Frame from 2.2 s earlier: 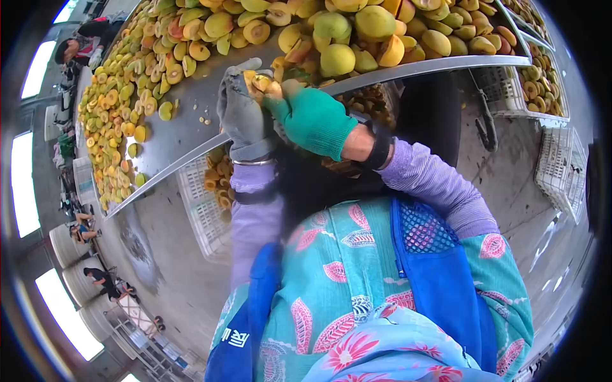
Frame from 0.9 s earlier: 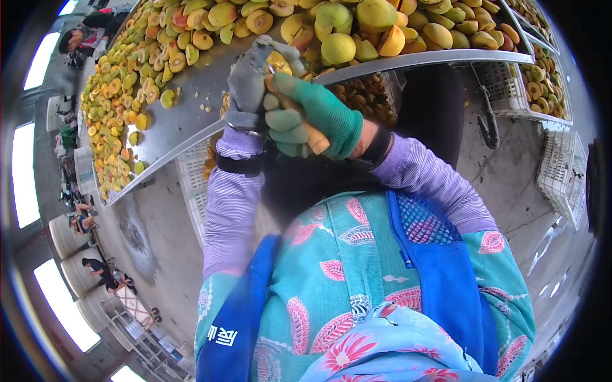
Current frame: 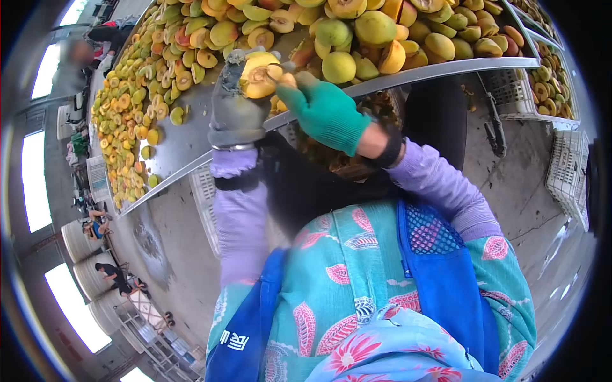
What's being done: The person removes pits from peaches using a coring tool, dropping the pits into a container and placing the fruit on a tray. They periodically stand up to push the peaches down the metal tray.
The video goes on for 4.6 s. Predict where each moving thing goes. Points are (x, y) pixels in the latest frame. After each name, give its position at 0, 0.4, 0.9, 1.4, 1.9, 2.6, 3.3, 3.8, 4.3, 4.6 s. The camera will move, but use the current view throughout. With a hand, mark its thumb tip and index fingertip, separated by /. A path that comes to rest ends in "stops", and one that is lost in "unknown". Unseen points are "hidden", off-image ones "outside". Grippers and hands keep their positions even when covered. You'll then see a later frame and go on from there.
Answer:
wooden-handled coring tool: (290, 84) (285, 99) (303, 135) (333, 147) (344, 92) (283, 113) (300, 148) (287, 145) (333, 131) (294, 60)
peach half: (260, 74) (271, 81) (289, 86) hidden hidden hidden hidden hidden hidden hidden
reddish peach half: (302, 53) (302, 53) (302, 53) (302, 53) (293, 70) (266, 103) (279, 94) (259, 91) hidden hidden
peach half: (260, 39) (260, 39) (260, 39) (260, 39) (260, 39) (260, 39) (260, 39) (260, 39) (258, 34) (256, 67)
left hand: (248, 66)/(258, 54) (246, 70)/(267, 58) (283, 62)/(307, 68) (203, 151)/(199, 146) (295, 74)/(295, 46) (217, 100)/(260, 79) (271, 79)/(280, 76) (245, 99)/(257, 79) (256, 36)/(236, 30) (252, 66)/(244, 54)
right hand: (282, 89)/(298, 97) (273, 101)/(281, 109) (286, 96)/(280, 122) (312, 119)/(310, 143) (332, 58)/(329, 80) (273, 120)/(290, 120) (275, 119)/(279, 132) (275, 104)/(267, 145) (317, 93)/(309, 119) (287, 66)/(300, 77)

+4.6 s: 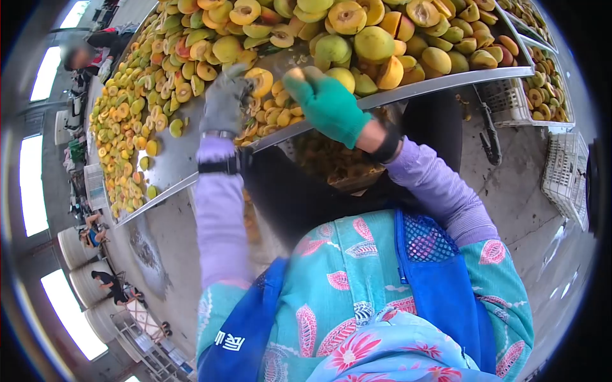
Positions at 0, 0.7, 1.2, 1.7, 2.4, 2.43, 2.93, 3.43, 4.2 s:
wooden-handled coring tool: (295, 77) (288, 114) (285, 123) (292, 145) (313, 155) (312, 151) (265, 98) (268, 118) (307, 77)
peach half: (257, 82) (277, 104) (278, 105) (274, 88) hidden hidden hidden hidden hidden
peach half: (227, 49) (227, 49) (227, 49) (227, 49) (227, 49) (227, 49) (235, 101) (248, 109) (274, 103)
left hand: (253, 81)/(245, 69) (240, 103)/(267, 86) (256, 84)/(276, 84) (282, 84)/(290, 76) (211, 107)/(195, 99) (220, 85)/(203, 74) (244, 97)/(235, 76) (219, 102)/(238, 91) (264, 99)/(267, 84)
right hand: (289, 83)/(301, 94) (278, 121)/(293, 119) (275, 126)/(279, 131) (274, 104)/(269, 135) (297, 123)/(298, 149) (298, 117)/(298, 144) (261, 107)/(278, 106) (261, 127)/(275, 123) (294, 82)/(296, 101)

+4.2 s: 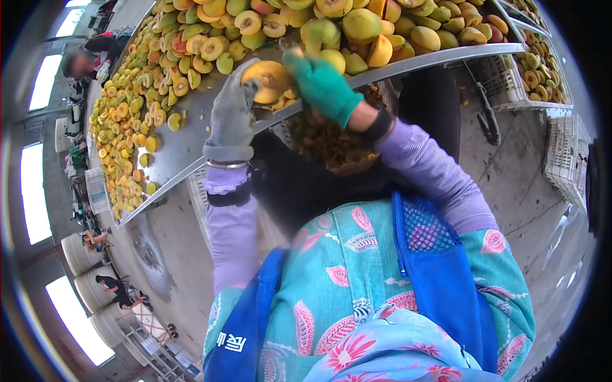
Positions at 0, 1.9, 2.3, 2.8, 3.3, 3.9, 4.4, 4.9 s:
wooden-handled coring tool: (296, 55) (299, 112) (311, 115) (272, 138) (328, 144) (278, 84) (279, 100) (302, 124)
peach half: hidden (289, 55) (299, 66) (259, 76) hidden hidden hidden hidden
peach half: hidden hidden hidden hidden (243, 75) (261, 82) (269, 83) (284, 72)
left hand: (256, 79)/(259, 65) (284, 50)/(290, 42) (301, 57)/(303, 56) (256, 71)/(275, 63) (196, 150)/(191, 145) (256, 75)/(253, 62) (252, 58)/(265, 62) (284, 50)/(289, 57)
right hand: (284, 59)/(288, 80) (283, 64)/(277, 94) (283, 75)/(283, 103) (247, 95)/(248, 127) (302, 112)/(304, 141) (273, 88)/(288, 90) (268, 102)/(277, 113) (274, 79)/(270, 109)

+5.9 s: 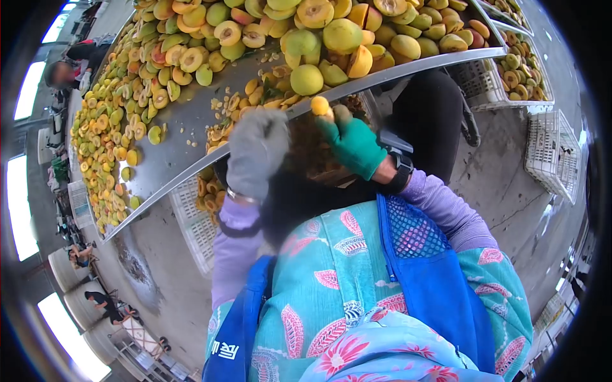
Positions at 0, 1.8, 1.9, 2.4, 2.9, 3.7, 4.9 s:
wooden-handled coring tool: (327, 117) hidden hidden outside (292, 105) (302, 112) (308, 167)
peach half: hidden (279, 84) (278, 85) (254, 87) (270, 98) (294, 100) (302, 96)
left hand: (289, 122)/(286, 114) (281, 83)/(277, 74) (280, 83)/(277, 73) (249, 86)/(265, 79) (231, 89)/(263, 68) (282, 97)/(294, 84) (276, 51)/(314, 70)

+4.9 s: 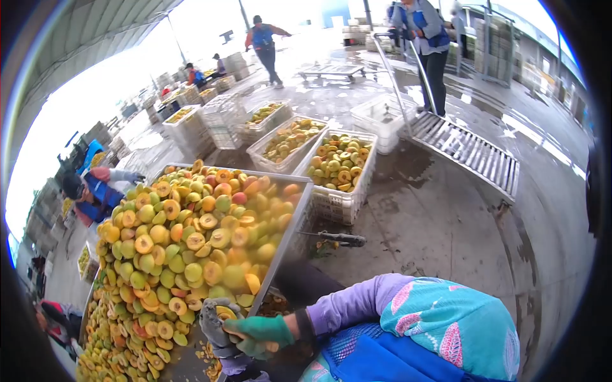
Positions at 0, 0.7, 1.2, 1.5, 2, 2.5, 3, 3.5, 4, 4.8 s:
wooden-handled coring tool: (247, 337) (253, 338) (172, 220) (177, 156) (225, 335) (226, 335) (229, 331) (251, 350) (237, 340) (239, 327)
peach half: hidden hidden hidden (188, 342) (204, 335) (216, 336) (217, 332) (220, 323) (215, 326) hidden
left hand: (204, 302)/(222, 302) (180, 331)/(157, 329) (193, 342)/(180, 337) (177, 342)/(178, 334) (205, 332)/(192, 327) (196, 336)/(206, 325) (205, 328)/(211, 323) (206, 308)/(216, 311) (200, 315)/(211, 317) (194, 329)/(188, 326)
right hand: (226, 323)/(241, 339) (228, 331)/(243, 342) (164, 224)/(165, 238) (172, 151)/(177, 153) (223, 339)/(233, 337) (222, 339)/(235, 340) (225, 334)/(235, 338) (221, 331)/(231, 348) (217, 330)/(223, 339) (223, 321)/(234, 331)

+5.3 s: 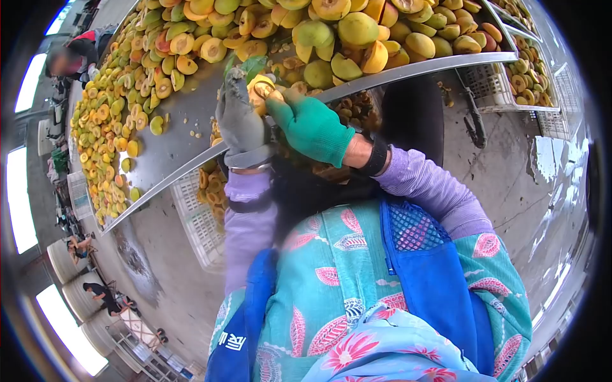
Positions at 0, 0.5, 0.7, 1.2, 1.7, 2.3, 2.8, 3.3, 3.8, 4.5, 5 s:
wooden-handled coring tool: (275, 97) (291, 147) (291, 141) (297, 133) (283, 169) (291, 176) (334, 112) (287, 109) (289, 119) (320, 112) (287, 121)
peach half: (260, 92) (276, 89) (284, 81) (270, 89) (252, 127) (199, 164) hidden hidden hidden hidden hidden
peach half: (251, 50) (251, 50) (251, 50) (251, 50) (251, 50) (251, 50) (257, 45) (258, 109) (277, 104) (297, 84) (290, 88)
left hand: (254, 79)/(257, 70) (267, 69)/(273, 60) (278, 60)/(286, 56) (252, 67)/(281, 64) (221, 113)/(253, 102) (214, 161)/(202, 145) (259, 50)/(250, 42) (244, 95)/(262, 86) (275, 101)/(275, 82) (288, 53)/(306, 62) (285, 66)/(300, 67)
right hand: (270, 102)/(281, 106) (270, 104)/(269, 129) (279, 89)/(274, 118) (274, 100)/(279, 129) (257, 138)/(264, 171) (268, 144)/(274, 180) (323, 72)/(318, 100) (282, 115)/(290, 124) (285, 125)/(285, 131) (307, 97)/(310, 136) (272, 111)/(263, 132)

